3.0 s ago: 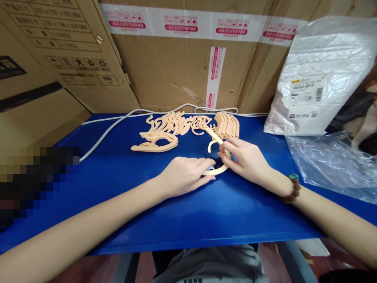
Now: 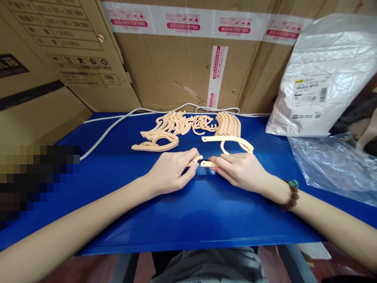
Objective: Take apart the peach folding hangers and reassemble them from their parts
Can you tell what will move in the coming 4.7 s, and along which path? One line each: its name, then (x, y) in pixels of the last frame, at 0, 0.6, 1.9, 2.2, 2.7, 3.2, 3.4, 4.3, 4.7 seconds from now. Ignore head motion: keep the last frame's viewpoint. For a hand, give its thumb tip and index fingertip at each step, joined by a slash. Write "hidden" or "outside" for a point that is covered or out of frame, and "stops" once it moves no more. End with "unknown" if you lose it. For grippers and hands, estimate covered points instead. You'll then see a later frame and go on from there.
peach folding hanger body with hook: (231, 148) (229, 148) (227, 153) (227, 153) (229, 150) (228, 150) (228, 151) (228, 151) (225, 153)
peach hanger end arm: (196, 160) (197, 165) (200, 168) (200, 168) (198, 167) (197, 169) (197, 169) (197, 170) hidden
left hand: (198, 163)/(194, 166) (201, 169)/(192, 169) (200, 170)/(191, 169) (201, 170)/(191, 169) (201, 169)/(191, 170) (200, 169)/(191, 170) (200, 169)/(191, 170) (200, 168)/(191, 171) (202, 176)/(190, 176)
right hand: (213, 169)/(212, 163) (211, 169)/(210, 162) (212, 173)/(209, 166) (213, 173)/(208, 166) (211, 171)/(211, 165) (211, 173)/(210, 167) (210, 173)/(211, 167) (210, 172)/(210, 166) (210, 176)/(209, 171)

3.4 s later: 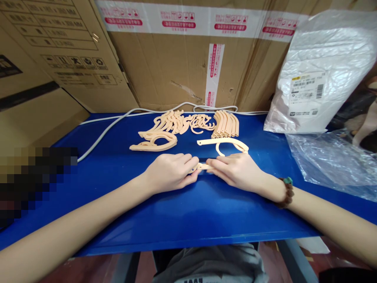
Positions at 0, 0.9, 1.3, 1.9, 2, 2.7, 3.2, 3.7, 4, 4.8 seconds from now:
peach folding hanger body with hook: (227, 149) (226, 149) (224, 151) (227, 152) (230, 148) (226, 160) (228, 156) stops
peach hanger end arm: (196, 167) (195, 168) hidden hidden hidden (193, 177) (194, 141) (201, 147) (202, 150) (209, 164)
left hand: (198, 167)/(190, 168) (199, 167)/(190, 170) (201, 174)/(189, 175) (200, 168)/(192, 168) (201, 168)/(195, 166) (197, 178)/(193, 177) (191, 165)/(195, 169) (189, 158)/(195, 161) (189, 159)/(197, 159) (195, 167)/(204, 155)
right hand: (209, 171)/(210, 165) (209, 170)/(209, 165) (209, 174)/(208, 169) (210, 170)/(210, 164) (211, 172)/(211, 162) (222, 152)/(220, 152) (231, 147)/(228, 147) (232, 146)/(233, 146) (232, 146)/(233, 145) (230, 148)/(229, 148)

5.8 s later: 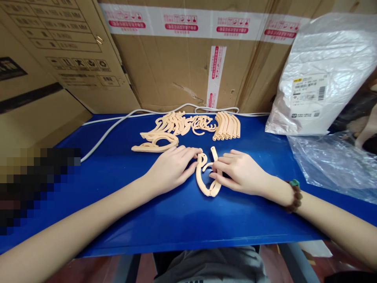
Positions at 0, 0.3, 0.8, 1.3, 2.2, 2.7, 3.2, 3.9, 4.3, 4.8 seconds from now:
peach folding hanger body with hook: (209, 175) (207, 176) (196, 174) (192, 166) (193, 165) (193, 165) (201, 165) (197, 162) stops
peach hanger end arm: (200, 173) (199, 171) (199, 164) (197, 157) (198, 154) (199, 154) hidden hidden hidden hidden
peach hanger end arm: (187, 126) (187, 126) (187, 126) (187, 126) (186, 126) (187, 124) (226, 134) (229, 148) (222, 155) (220, 159)
left hand: (197, 162)/(200, 156) (204, 170)/(202, 159) (197, 170)/(204, 161) (194, 158)/(198, 156) (194, 156)/(197, 157) (195, 157)/(198, 157) (213, 181)/(212, 170) (211, 170)/(209, 164) stops
right hand: (211, 174)/(217, 175) (217, 178)/(215, 178) (211, 177)/(212, 174) (213, 172)/(218, 171) (191, 115)/(191, 116) (188, 109)/(191, 112) (232, 121)/(235, 125) (221, 151)/(225, 157) (223, 157)/(221, 162) (221, 160)/(221, 166)

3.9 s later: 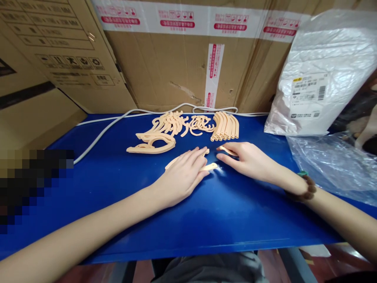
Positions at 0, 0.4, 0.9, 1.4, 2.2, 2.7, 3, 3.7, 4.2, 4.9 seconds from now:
peach folding hanger body with hook: (193, 164) (194, 162) (193, 163) (194, 163) (195, 163) (195, 164) (195, 164) (195, 164) (198, 173) (196, 175)
peach hanger end arm: (226, 150) (219, 157) (216, 162) (220, 166) (218, 169) (218, 171) (219, 172) (221, 173) (228, 189) (226, 179)
left hand: (207, 172)/(206, 165) (207, 170)/(206, 167) (207, 170)/(206, 167) (208, 173)/(206, 170) (207, 174)/(206, 172) (208, 176)/(207, 173) (208, 177)/(208, 173) (208, 176)/(206, 173) (211, 182)/(206, 172) (205, 168)/(204, 156)
right hand: (219, 153)/(223, 158) (220, 159)/(218, 164) (218, 163)/(218, 168) (216, 170)/(218, 171) (219, 171)/(223, 172) (218, 173)/(221, 169) (218, 175)/(219, 169) (212, 184)/(224, 175) (223, 200)/(230, 187) (218, 216)/(212, 194)

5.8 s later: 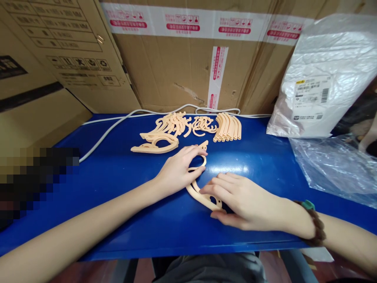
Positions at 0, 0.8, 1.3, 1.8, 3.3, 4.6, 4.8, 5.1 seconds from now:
peach folding hanger body with hook: (198, 177) (201, 167) (199, 167) (206, 170) (213, 159) (197, 144) (169, 133) (156, 134)
peach hanger end arm: (207, 197) (212, 172) (211, 172) (216, 170) hidden hidden hidden hidden
left hand: (203, 166)/(207, 157) (202, 165)/(211, 158) (186, 158)/(203, 157) (190, 164)/(203, 152) (208, 176)/(210, 147) (194, 160)/(198, 120) (169, 146)/(168, 113) (153, 141)/(153, 115)
right hand: (212, 214)/(203, 196) (219, 174)/(211, 169) (220, 171)/(214, 166) (218, 177)/(214, 163) (225, 159)/(221, 164) (235, 145)/(222, 155) (222, 169)/(215, 159) (222, 171)/(215, 160)

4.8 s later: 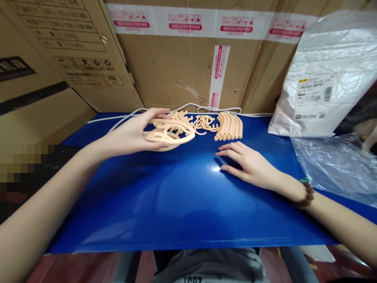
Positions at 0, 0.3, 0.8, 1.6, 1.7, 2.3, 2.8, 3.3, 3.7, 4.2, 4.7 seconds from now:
peach folding hanger body with hook: (171, 131) (158, 132) (160, 137) stops
left hand: (171, 144)/(171, 112) (155, 139)/(156, 113) (158, 143)/(160, 118) (157, 146)/(160, 122) (157, 146)/(160, 122) (157, 146)/(160, 122) (150, 150)/(154, 121) (146, 150)/(150, 120) (147, 150)/(150, 120) (152, 130)/(154, 114) (201, 164)/(207, 153)

